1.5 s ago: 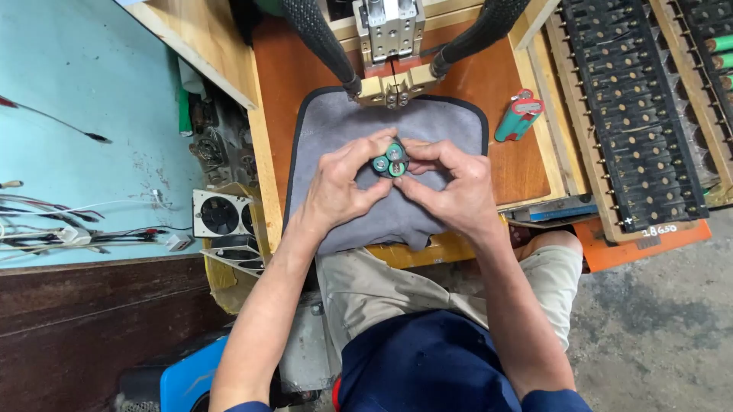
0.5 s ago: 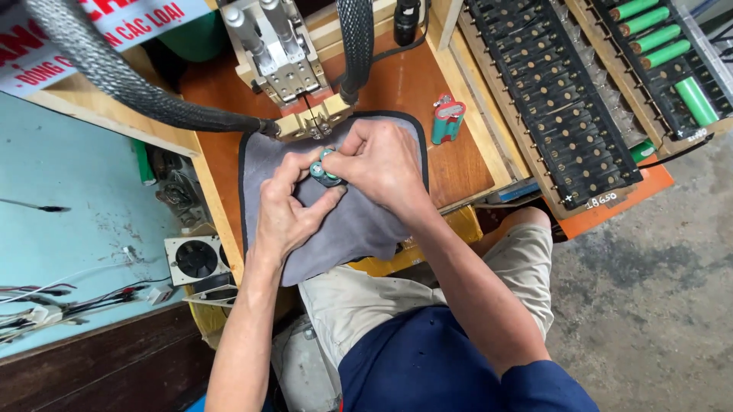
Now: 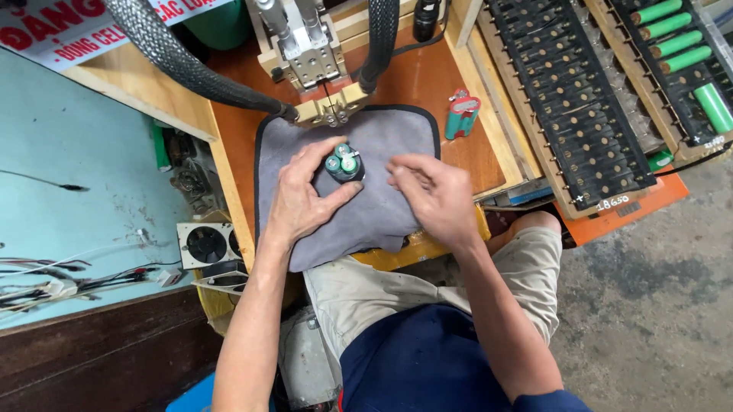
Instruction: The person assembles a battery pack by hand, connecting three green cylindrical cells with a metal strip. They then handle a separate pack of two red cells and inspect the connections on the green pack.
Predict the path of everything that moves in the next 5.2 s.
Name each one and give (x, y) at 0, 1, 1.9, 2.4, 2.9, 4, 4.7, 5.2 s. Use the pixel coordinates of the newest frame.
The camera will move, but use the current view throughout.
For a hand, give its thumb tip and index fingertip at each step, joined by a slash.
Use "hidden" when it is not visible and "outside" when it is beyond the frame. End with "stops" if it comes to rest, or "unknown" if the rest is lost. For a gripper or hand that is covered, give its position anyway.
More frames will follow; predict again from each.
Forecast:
green three-cell battery pack wrapped in black tape: (345, 164) (345, 162) (346, 160) (344, 160) (344, 160) (343, 161) (343, 161) (325, 155)
teal battery pack with red end caps: (462, 116) (462, 116) (462, 116) (462, 116) (461, 114) (493, 127) (471, 124) (455, 121)
small metal strip: (391, 167) (415, 156) (421, 154) stops
left hand: (358, 187)/(344, 140) (360, 187)/(344, 140) (357, 176)/(346, 135) (362, 183)/(342, 135) (359, 181)/(342, 134) (360, 181)/(343, 136) (355, 172)/(340, 133) (319, 158)/(298, 131)
right hand: (397, 173)/(390, 160) (416, 161)/(420, 150) (426, 155)/(422, 150) (454, 145)/(475, 132) (442, 125)/(462, 102) (506, 132)/(498, 95) (467, 130)/(494, 93) (442, 133)/(463, 95)

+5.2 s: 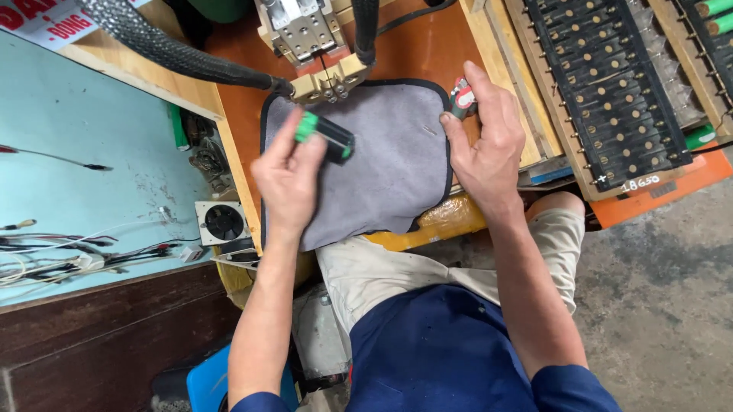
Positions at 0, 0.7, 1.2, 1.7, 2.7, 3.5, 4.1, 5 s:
green three-cell battery pack wrapped in black tape: (325, 136) (309, 141) (318, 143) (320, 146) (305, 145) (291, 138) (316, 153) (327, 162)
teal battery pack with red end caps: (463, 97) (475, 115) (488, 115) (529, 119) (517, 119) (507, 124) (513, 120) (487, 119)
left hand: (319, 140)/(298, 112) (284, 133)/(299, 113) (301, 140)/(294, 112) (304, 146)/(293, 118) (277, 135)/(299, 122) (263, 133)/(287, 117) (300, 155)/(318, 141) (311, 165)/(324, 147)
right hand: (448, 111)/(469, 69) (462, 121)/(484, 100) (466, 125)/(508, 109) (503, 136)/(542, 111) (496, 139)/(517, 111) (491, 143)/(518, 109) (488, 145)/(521, 112) (460, 120)/(499, 97)

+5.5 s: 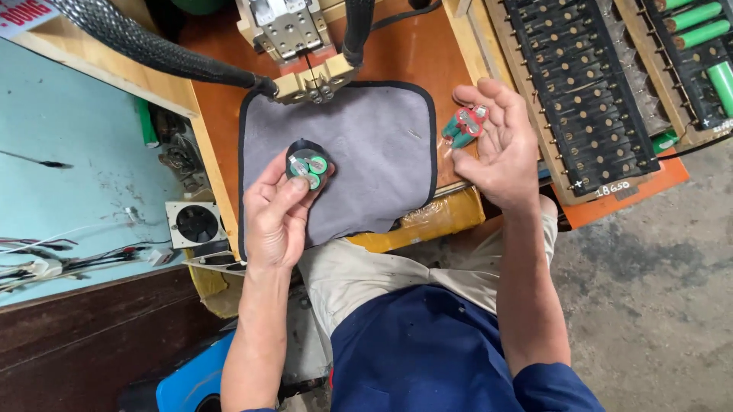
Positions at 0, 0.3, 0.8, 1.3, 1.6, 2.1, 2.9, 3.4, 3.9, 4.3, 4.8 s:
green three-cell battery pack wrapped in black tape: (307, 165) (306, 164) (313, 162) (318, 163) (320, 164) (319, 159) (333, 153) stops
small metal strip: (415, 129) (415, 129) (415, 129) (415, 129) (415, 129) (415, 129) (414, 144) (390, 156) (364, 168) (347, 170) (348, 170)
left hand: (305, 183)/(299, 148) (302, 180)/(299, 148) (315, 186)/(290, 146) (318, 182)/(297, 148) (315, 177)/(297, 149) (321, 167)/(289, 145) (343, 171)/(316, 135) (341, 172)/(317, 136) (339, 172)/(319, 135) (345, 169)/(322, 130) (337, 169)/(327, 149)
right hand: (446, 154)/(482, 86) (462, 142)/(474, 92) (456, 148)/(476, 90) (447, 145)/(470, 97) (447, 144)/(470, 97) (453, 152)/(506, 89) (419, 142)/(418, 136) (420, 142)/(418, 141) (373, 171)/(363, 168) (360, 178)/(352, 166) (363, 178)/(352, 164)

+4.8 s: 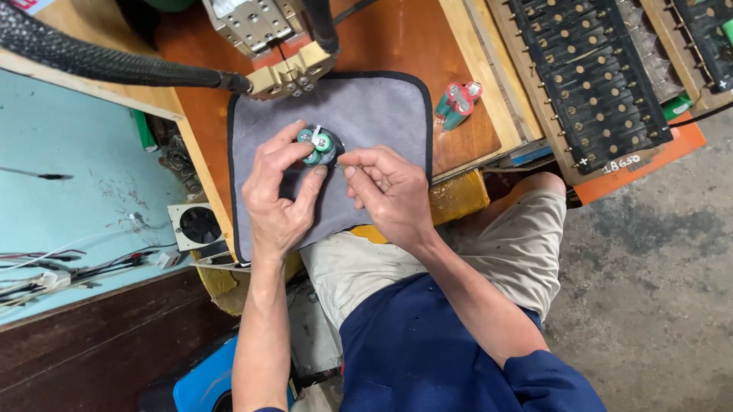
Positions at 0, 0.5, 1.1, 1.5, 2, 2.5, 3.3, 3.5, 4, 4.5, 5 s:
green three-cell battery pack wrapped in black tape: (317, 147) (318, 146) (318, 147) (320, 151) (320, 151) (320, 151) (287, 142) (302, 152) (312, 160) (321, 156) (319, 158)
small metal strip: (337, 164) (334, 163) (337, 160) (401, 170) (475, 180) (465, 179) (447, 177) (434, 179) (420, 182) stops
left hand: (322, 165)/(310, 144) (319, 164)/(309, 146) (321, 166)/(301, 141) (308, 169)/(286, 151) (468, 140)/(439, 77) (338, 170)/(313, 139) (257, 133)/(287, 114) (272, 146)/(306, 127) (287, 166)/(306, 137) (297, 171)/(313, 141) (290, 174)/(300, 142)
right hand: (352, 171)/(340, 158) (345, 169)/(334, 156) (344, 164)/(339, 150) (352, 176)/(354, 164) (482, 187)/(485, 182) (476, 192)/(480, 186) (453, 180)/(456, 172) (443, 181)/(446, 171) (427, 188)/(428, 175) stops

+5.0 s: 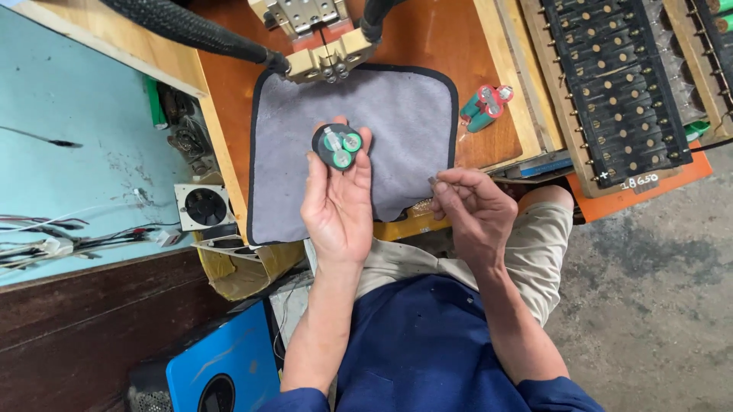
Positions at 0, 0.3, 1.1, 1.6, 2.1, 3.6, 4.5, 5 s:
green three-cell battery pack wrapped in black tape: (338, 145) (327, 139) (343, 135) (344, 131) (341, 131) (341, 133) (341, 131) (335, 135)
small metal strip: (433, 181) (429, 181) (387, 163) (344, 141) (341, 142) (345, 141) stops
left hand: (310, 158)/(322, 127) (313, 150)/(292, 118) (359, 157)/(331, 110) (350, 152)/(328, 114) (327, 149)/(330, 141) (332, 136)/(329, 141) (335, 153)/(338, 144) (340, 152)/(339, 144)
right hand: (439, 185)/(442, 174) (437, 184)/(438, 174) (393, 165)/(401, 149) (352, 142)/(374, 136) (349, 141)/(373, 129) (353, 142)/(351, 135) (355, 142)/(354, 136) (364, 136)/(360, 127)

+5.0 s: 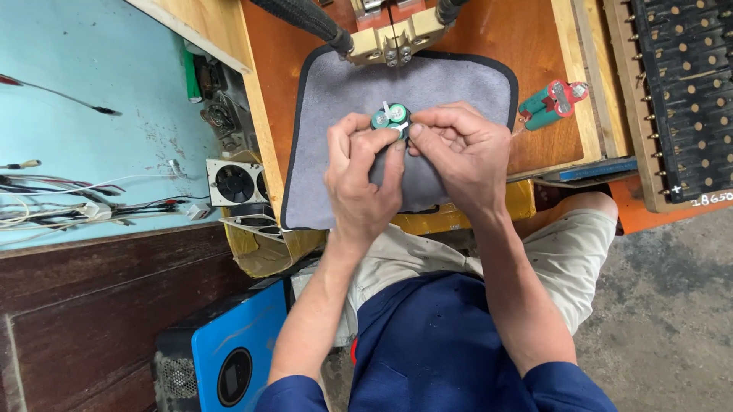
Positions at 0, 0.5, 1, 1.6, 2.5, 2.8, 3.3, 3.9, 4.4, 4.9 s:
green three-cell battery pack wrapped in black tape: (391, 121) (393, 123) (398, 126) (388, 107) (394, 99) (392, 90) (392, 94) (391, 90) (391, 90) (388, 84)
small metal strip: (401, 127) (399, 125) (407, 120) (396, 102) (404, 85) (402, 79) (402, 80) (400, 76) (398, 75) hidden
gray cloth with black trim: (400, 135) (400, 135) (397, 137) (387, 129) (386, 134) (383, 131) stops
left hand: (397, 140)/(397, 132) (407, 144)/(397, 136) (426, 142)/(396, 119) (397, 121)/(381, 97) (411, 113)/(392, 89) (412, 107)/(388, 83) (412, 102)/(396, 81) (409, 101)/(398, 80) (401, 112)/(399, 84) (398, 95)/(391, 72)
right hand: (420, 125)/(417, 115) (406, 121)/(408, 117) (415, 116)/(413, 113) (401, 93)/(402, 103) (414, 76)/(431, 97) (417, 72)/(447, 79) (408, 71)/(408, 76) (412, 90)/(412, 72) (398, 99)/(404, 68) (398, 83)/(413, 65)

